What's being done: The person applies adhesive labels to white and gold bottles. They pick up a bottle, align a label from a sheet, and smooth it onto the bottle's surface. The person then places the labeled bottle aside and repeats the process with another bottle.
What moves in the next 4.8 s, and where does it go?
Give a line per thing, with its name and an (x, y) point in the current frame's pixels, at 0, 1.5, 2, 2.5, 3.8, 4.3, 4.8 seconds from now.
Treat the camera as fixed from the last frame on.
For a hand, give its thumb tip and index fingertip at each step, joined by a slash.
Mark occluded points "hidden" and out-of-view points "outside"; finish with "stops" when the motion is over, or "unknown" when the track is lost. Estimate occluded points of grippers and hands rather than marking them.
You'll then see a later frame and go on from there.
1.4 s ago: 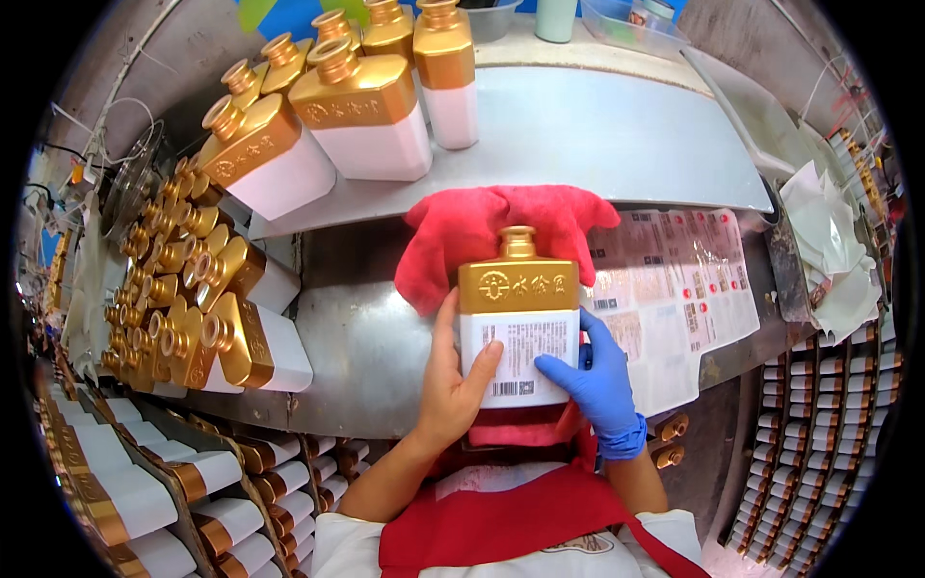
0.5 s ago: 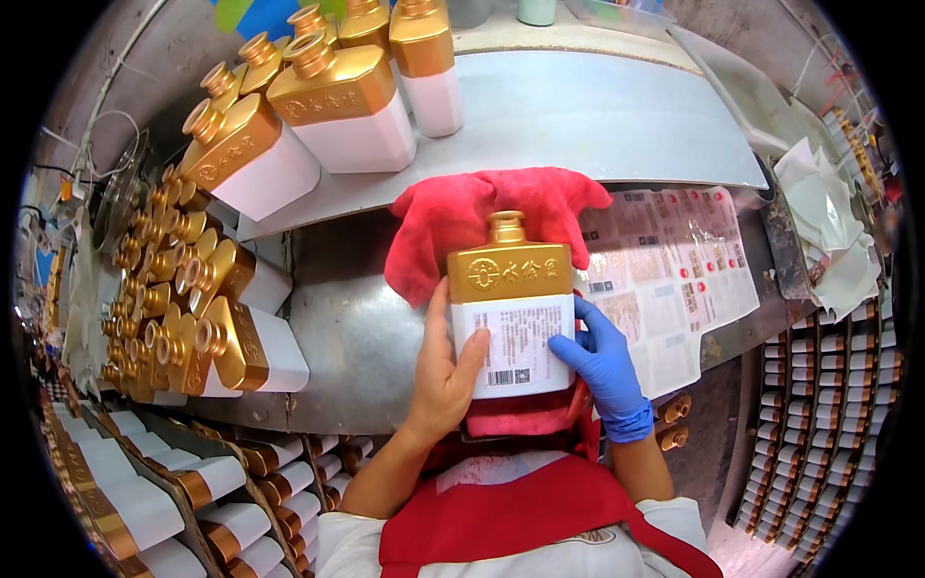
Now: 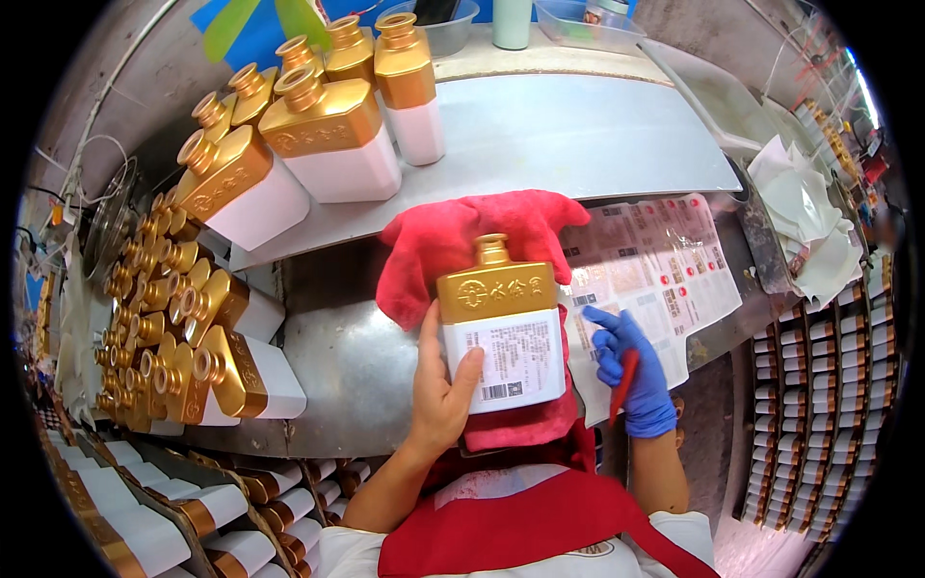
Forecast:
red plastic scraper: (623, 384) (567, 401) (624, 353) (564, 361) (490, 383) (499, 367) (494, 370)
left hand: (478, 355)/(443, 302) (482, 368)/(440, 302) (478, 374)/(441, 305) (479, 371)/(438, 305) (463, 426)/(438, 326) (481, 416)/(433, 333) (496, 407)/(437, 327)
right hand: (621, 318)/(587, 314) (536, 368)/(549, 320) (643, 337)/(629, 314) (567, 357)/(580, 318) (497, 390)/(488, 356) (514, 367)/(524, 335) (526, 409)/(496, 397)

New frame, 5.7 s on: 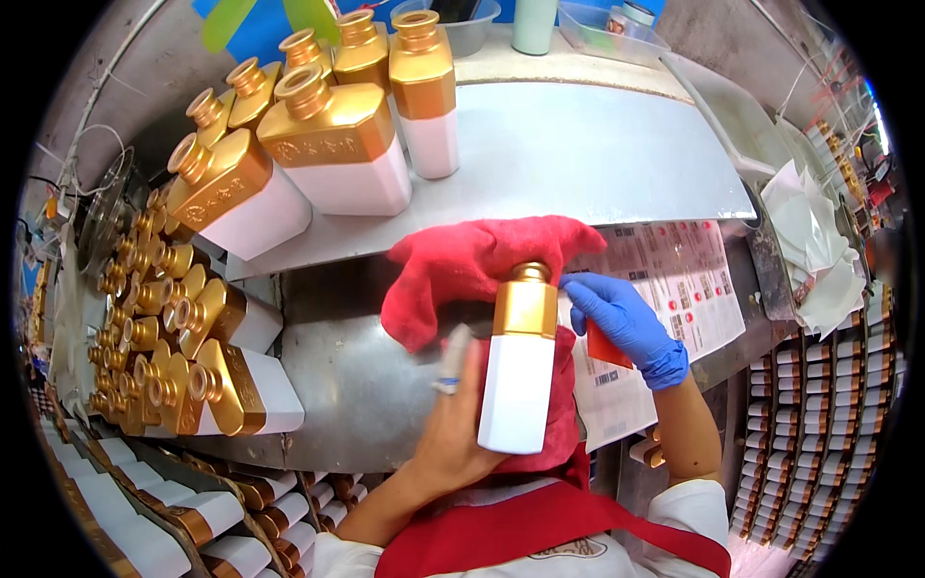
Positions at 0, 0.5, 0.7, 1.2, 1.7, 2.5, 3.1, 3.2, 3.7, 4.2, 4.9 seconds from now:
white and gold bottle: (520, 354) (512, 360) (511, 347) (481, 340) (462, 336) (463, 337) (494, 336) stops
red plastic scraper: (606, 345) (604, 359) (597, 344) (685, 343) (723, 341) (735, 290) (655, 440) (598, 441) hidden hidden hidden
clear label with red logo: hidden hidden hidden hidden hidden hidden (580, 386) (521, 378) (506, 381) (507, 379) (499, 382)
left hand: (518, 422)/(489, 348) (494, 420)/(514, 397) (496, 412)/(523, 391) (450, 407)/(482, 395) (438, 408)/(471, 382) (439, 408)/(473, 383) (501, 446)/(448, 358) (489, 441)/(425, 336) (489, 370)/(431, 305) (491, 385)/(425, 306) (493, 394)/(422, 306)
right hand: (573, 288)/(560, 295) (572, 290)/(539, 279) (565, 282)/(552, 259) (555, 330)/(555, 274) (724, 306)/(731, 297) (727, 266)/(731, 265) (614, 382)/(605, 379) (565, 386)/(554, 378) (540, 385)/(546, 381) (549, 382)/(573, 343) (516, 400)/(551, 333)

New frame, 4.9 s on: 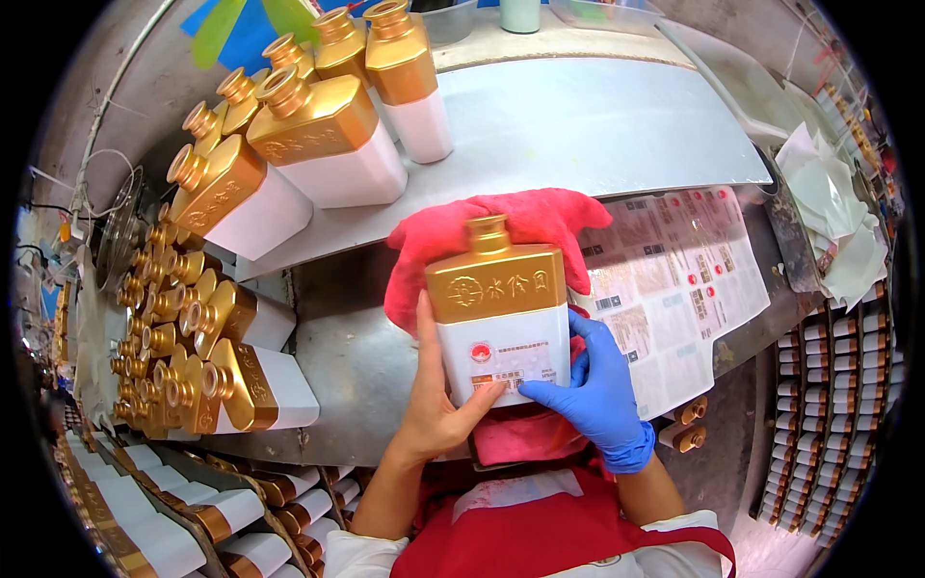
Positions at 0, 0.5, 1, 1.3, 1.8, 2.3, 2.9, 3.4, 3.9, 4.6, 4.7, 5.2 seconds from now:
left hand: (502, 380)/(425, 292) (485, 337)/(421, 276) (489, 340)/(418, 274) (489, 345)/(421, 276) (431, 342)/(408, 289) (452, 365)/(427, 309) (489, 368)/(435, 302) (487, 367)/(432, 300) (483, 369)/(428, 298) (481, 358)/(432, 292) stops
right hand: (527, 386)/(563, 314) (531, 346)/(561, 293) (535, 360)/(558, 304) (533, 361)/(558, 306) (604, 316)/(587, 295) (557, 354)/(572, 306) (536, 359)/(563, 314) (561, 342)/(563, 309) (541, 362)/(562, 310) (543, 352)/(565, 306) (542, 351)/(565, 304) (583, 323)/(576, 296)

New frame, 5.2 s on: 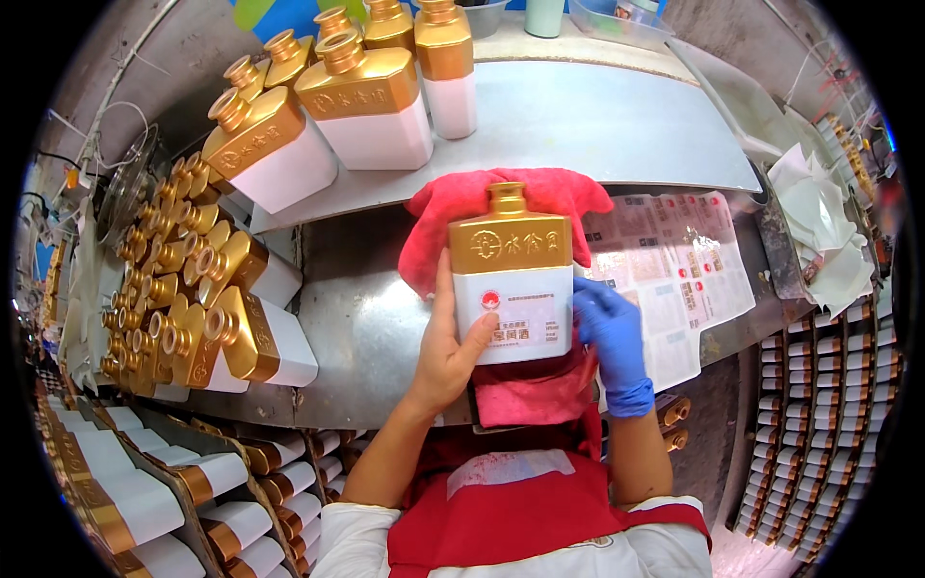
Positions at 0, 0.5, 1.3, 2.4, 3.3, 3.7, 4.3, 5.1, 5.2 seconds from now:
red plastic scraper: hidden (622, 330) (549, 319) (549, 316) (574, 376) (576, 374) (578, 373) (534, 327) (584, 324)
left hand: (493, 317)/(447, 253) (502, 367)/(444, 265) (506, 369)/(452, 276) (512, 368)/(456, 274) (494, 318)/(451, 250) stops
right hand: (585, 296)/(577, 275) (620, 344)/(629, 288) (550, 332)/(564, 284) (554, 330)/(562, 285) (546, 323)/(561, 287) (547, 324)/(562, 288) (548, 328)/(560, 286) (540, 340)/(559, 295) (580, 328)/(603, 290)

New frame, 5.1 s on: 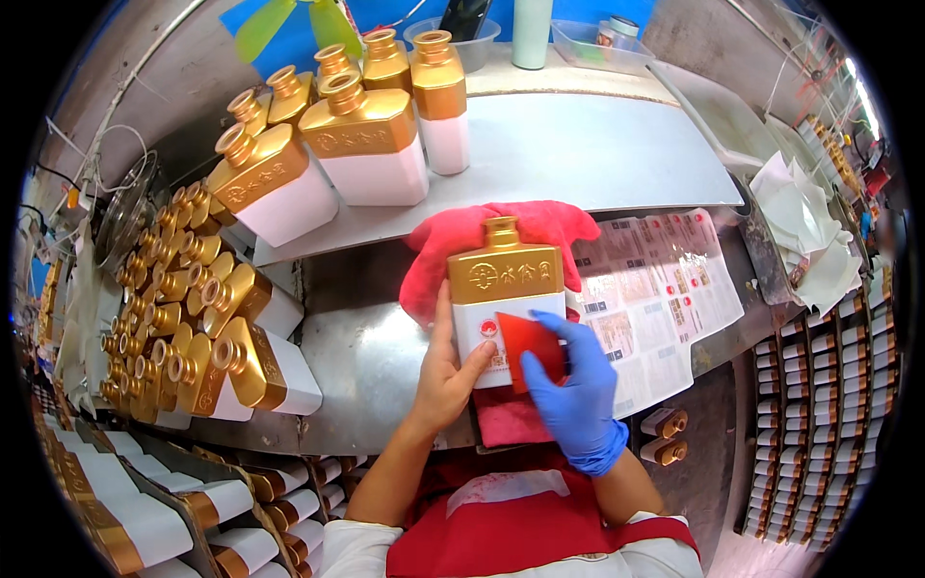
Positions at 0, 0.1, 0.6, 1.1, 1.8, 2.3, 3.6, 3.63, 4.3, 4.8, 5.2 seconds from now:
white and gold bottle: (507, 306) (511, 306) (511, 307) (510, 310) (512, 314) (512, 315) (469, 327) (469, 327) (466, 328) stops
red plastic scraper: (529, 350) (576, 344) (495, 401) (533, 390) (608, 340) (476, 365) (709, 348) stops
clear label with red logo: (503, 345) (515, 346) (519, 347) (517, 350) (521, 355) (516, 343) (463, 366) stops
left hand: (492, 344)/(449, 282) (493, 345)/(450, 282) (421, 335)/(453, 281) (440, 340)/(448, 286) (431, 353)/(449, 293) (395, 338)/(452, 291) (376, 326)/(415, 300) (375, 326)/(415, 299) (379, 323)/(419, 304) (377, 326)/(415, 309) (378, 329)/(416, 312)
right hand: (535, 361)/(550, 319) (572, 349)/(592, 312) (505, 423)/(484, 411) (525, 411)/(524, 380) (589, 351)/(604, 327) (499, 398)/(472, 387) (694, 324)/(730, 285) stops

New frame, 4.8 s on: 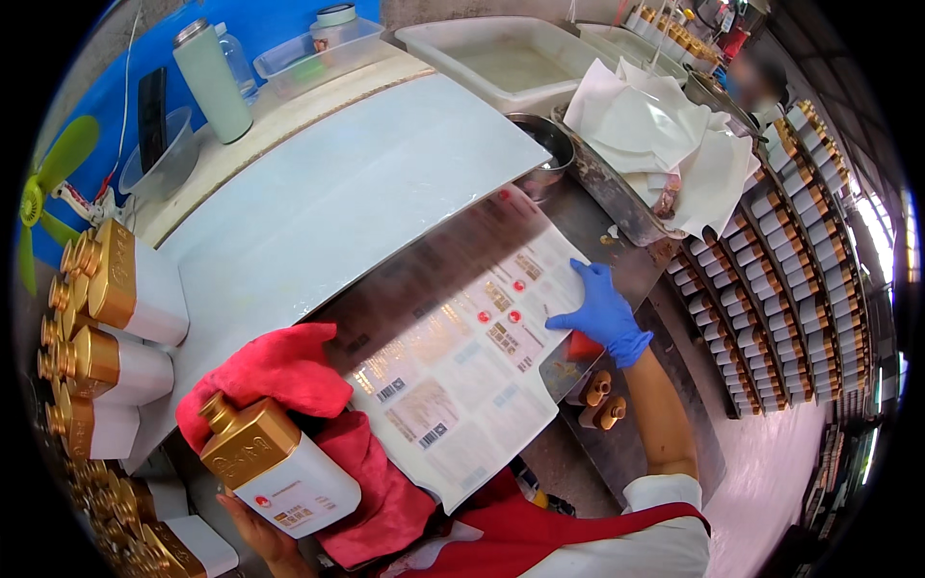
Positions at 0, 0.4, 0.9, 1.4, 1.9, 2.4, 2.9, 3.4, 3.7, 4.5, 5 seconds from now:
red plastic scraper: (582, 345) (588, 336) (580, 305) (601, 298) (607, 294) (604, 293) (608, 289) (603, 291) (606, 291) (401, 571) (336, 531)
small clear label strip: hidden hidden hidden hidden hidden hidden hidden hidden hidden (306, 530) (246, 489)
left hand: (217, 497)/(236, 467) (220, 499)/(238, 469) (220, 499)/(241, 470) (221, 499)/(239, 467) (222, 498)/(237, 462) (209, 500)/(219, 467) (209, 508)/(208, 475) (217, 507)/(213, 475) (218, 506)/(214, 476) (306, 545)/(296, 518) (239, 494)/(238, 489)
right hand: (550, 327)/(577, 262) (557, 318)/(581, 254) (558, 281)/(588, 240) (572, 265)/(585, 256) (584, 260)/(590, 257) (587, 254)/(592, 253) (586, 257)/(593, 253) (585, 255)/(592, 252) (590, 252)/(596, 250) (314, 536)/(312, 519) (249, 487)/(260, 477)

